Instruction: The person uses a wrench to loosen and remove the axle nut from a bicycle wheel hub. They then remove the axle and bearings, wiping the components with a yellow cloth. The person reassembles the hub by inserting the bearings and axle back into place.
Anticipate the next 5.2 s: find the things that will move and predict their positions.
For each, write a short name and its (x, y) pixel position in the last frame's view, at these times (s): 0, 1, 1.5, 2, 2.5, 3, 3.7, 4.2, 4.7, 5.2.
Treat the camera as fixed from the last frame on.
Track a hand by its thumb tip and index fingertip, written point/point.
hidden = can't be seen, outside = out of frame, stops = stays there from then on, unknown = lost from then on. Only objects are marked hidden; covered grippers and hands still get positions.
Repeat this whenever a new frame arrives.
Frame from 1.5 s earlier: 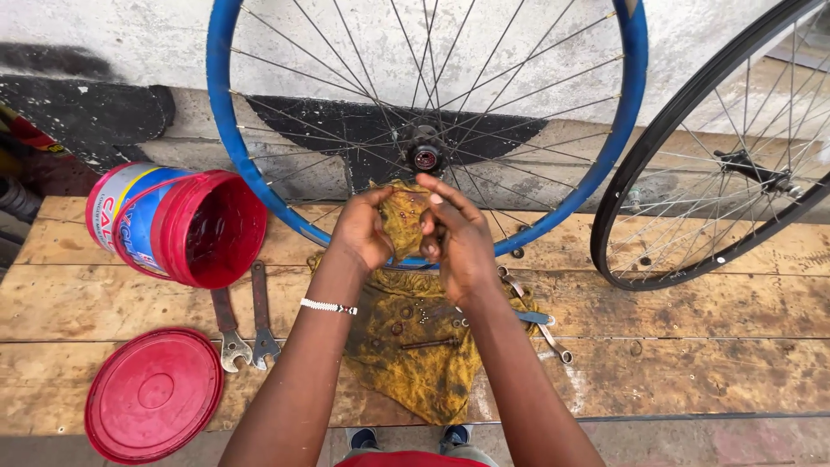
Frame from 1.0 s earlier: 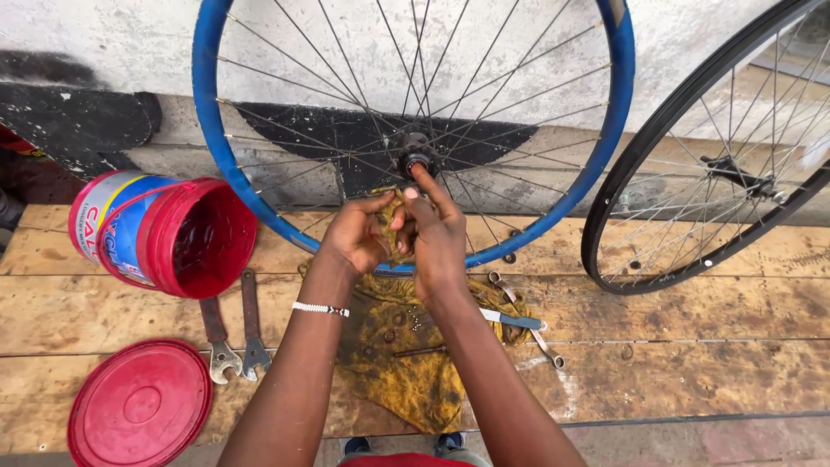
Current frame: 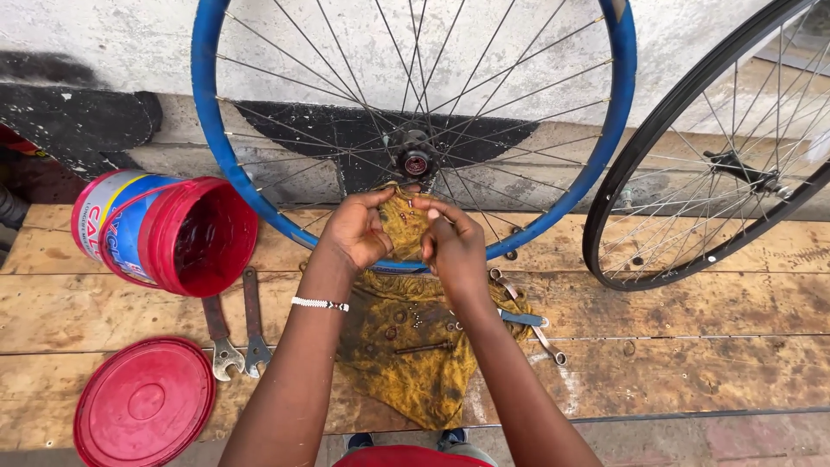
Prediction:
small stained yellow rag: (405, 223) (392, 226) (380, 211) (388, 208) (392, 208) (401, 226) (397, 263) (397, 284) (404, 296) (411, 296)
bunch of greasy ball bearings: hidden hidden hidden hidden hidden (401, 223) (397, 270) (398, 286) (402, 299) hidden
left hand: (408, 179)/(410, 198) (392, 179)/(389, 206) (376, 201)/(386, 215) (390, 190)/(403, 222) (389, 189)/(408, 210) (397, 187)/(408, 205) (376, 238)/(376, 252) (379, 256)/(386, 262) (395, 272)/(390, 272) (407, 267)/(399, 278)
right hand: (434, 215)/(415, 202) (424, 187)/(414, 170) (427, 189)/(413, 165) (426, 192)/(418, 168) (428, 185)/(415, 162) (449, 205)/(436, 182) (429, 298)/(402, 284) (417, 291)/(425, 290) (422, 279)/(423, 273) (422, 293)/(425, 280)

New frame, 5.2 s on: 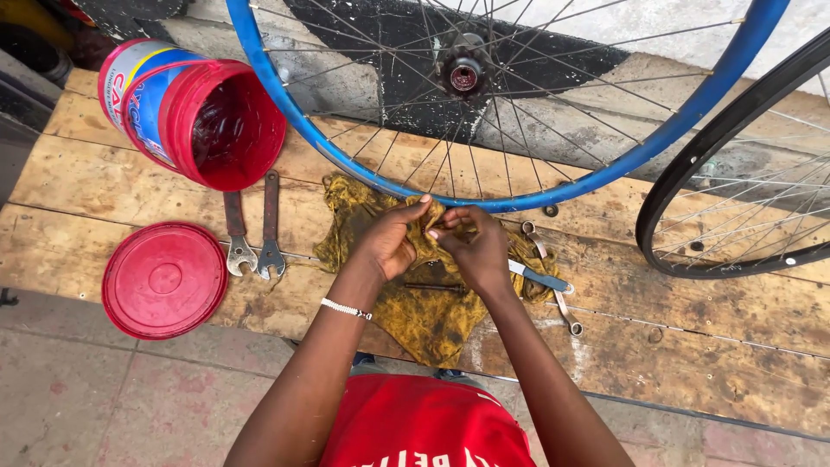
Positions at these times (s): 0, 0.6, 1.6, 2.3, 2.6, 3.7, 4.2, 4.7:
left hand: (429, 200)/(418, 210) (442, 205)/(433, 209) (412, 198)/(411, 193) (373, 207)/(362, 208) (350, 214)/(288, 222) (420, 201)/(423, 217) (415, 193)/(403, 191) (374, 197)/(400, 206)
right hand: (439, 231)/(446, 217) (442, 222)/(443, 214) (437, 228)/(435, 233) (441, 216)/(437, 220) (449, 212)/(439, 217) (424, 236)/(422, 240) (419, 214)/(416, 231) (427, 223)/(415, 228)

